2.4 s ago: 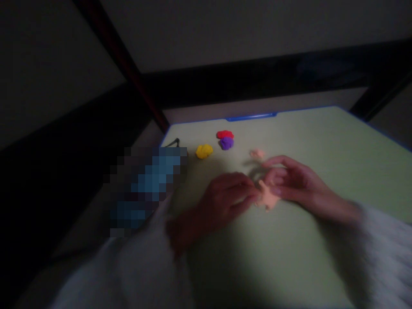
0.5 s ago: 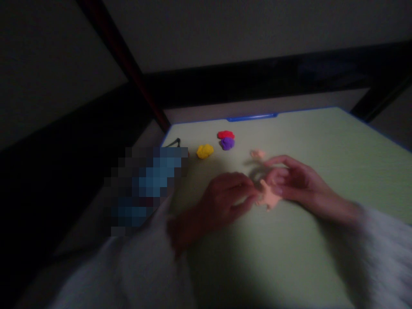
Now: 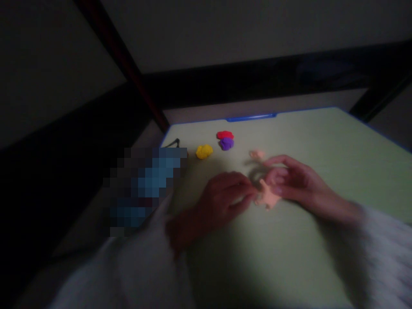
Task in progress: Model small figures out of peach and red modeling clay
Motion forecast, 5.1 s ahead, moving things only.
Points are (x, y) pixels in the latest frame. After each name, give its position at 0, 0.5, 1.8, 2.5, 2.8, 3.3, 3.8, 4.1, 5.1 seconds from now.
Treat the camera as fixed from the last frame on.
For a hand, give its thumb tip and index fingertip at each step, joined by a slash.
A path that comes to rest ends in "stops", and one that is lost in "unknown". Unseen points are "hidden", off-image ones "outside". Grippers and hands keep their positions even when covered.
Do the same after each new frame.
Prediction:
left hand: (253, 198)/(257, 197) (252, 196)/(255, 196) (247, 180)/(246, 175) (252, 193)/(261, 196) (254, 197)/(263, 198) (262, 216)/(276, 206) (262, 214)/(273, 217) (264, 217)/(271, 219) (261, 209)/(270, 206)
right hand: (271, 191)/(267, 168) (271, 191)/(268, 168) (262, 190)/(256, 177) (275, 187)/(271, 190) (279, 185)/(280, 192) (282, 193)/(287, 199) stops

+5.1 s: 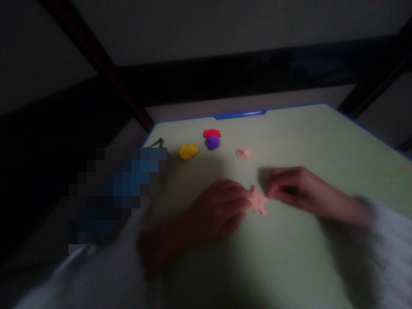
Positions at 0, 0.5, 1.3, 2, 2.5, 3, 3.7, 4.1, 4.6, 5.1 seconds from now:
star-shaped peach clay figure: (257, 201) (257, 201) (257, 200) (257, 201) (257, 201) (257, 201) (257, 200) (255, 201) (254, 199) (250, 193)
left hand: (246, 214)/(255, 210) (246, 214)/(256, 210) (246, 214)/(255, 210) (246, 215)/(256, 209) (246, 215)/(254, 209) (246, 214)/(256, 210) (246, 214)/(255, 209) (244, 207)/(253, 203) (244, 194)/(248, 199) (249, 197)/(240, 191)
right hand: (268, 195)/(273, 204) (273, 194)/(276, 201) (277, 200)/(271, 209) (276, 199)/(277, 211) (275, 201)/(273, 212) (280, 201)/(277, 210) (279, 204)/(274, 213) (279, 193)/(278, 201) (262, 208)/(259, 197) (257, 206)/(257, 193)

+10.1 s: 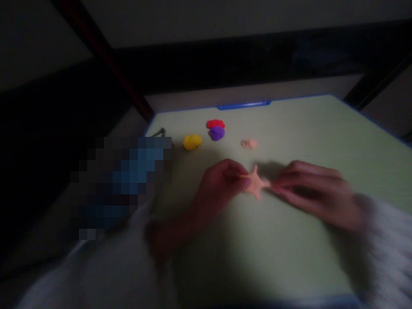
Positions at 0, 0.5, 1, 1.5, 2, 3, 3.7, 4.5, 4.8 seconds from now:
left hand: (255, 183)/(246, 177) (257, 184)/(245, 176) (256, 184)/(245, 176) (251, 179)/(237, 166) (252, 177)/(237, 168) (252, 176)/(237, 168) (254, 177)/(239, 168) stops
right hand: (278, 192)/(275, 193) (275, 188)/(275, 190) (274, 188)/(275, 189) (275, 192)/(269, 192) (273, 188)/(264, 186) (273, 188)/(265, 185) (274, 188)/(265, 189) (275, 182)/(271, 184) (277, 182)/(270, 185)

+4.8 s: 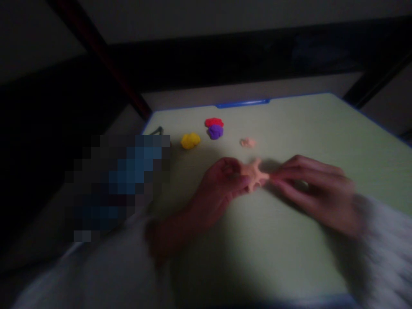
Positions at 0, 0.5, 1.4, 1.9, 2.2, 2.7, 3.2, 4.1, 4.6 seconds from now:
left hand: (254, 179)/(240, 169) (255, 180)/(240, 171) (254, 180)/(240, 170) (253, 180)/(240, 170) (254, 180)/(240, 170) (260, 184)/(247, 171) (264, 188)/(252, 173) (260, 185)/(249, 170) (262, 186)/(249, 171)
right hand: (276, 182)/(270, 184) (276, 181)/(270, 185) (276, 182)/(272, 184) (274, 181)/(272, 186) (277, 180)/(273, 183) (276, 181)/(273, 184) (277, 180)/(272, 183) (275, 168)/(278, 182) (272, 170)/(275, 184)

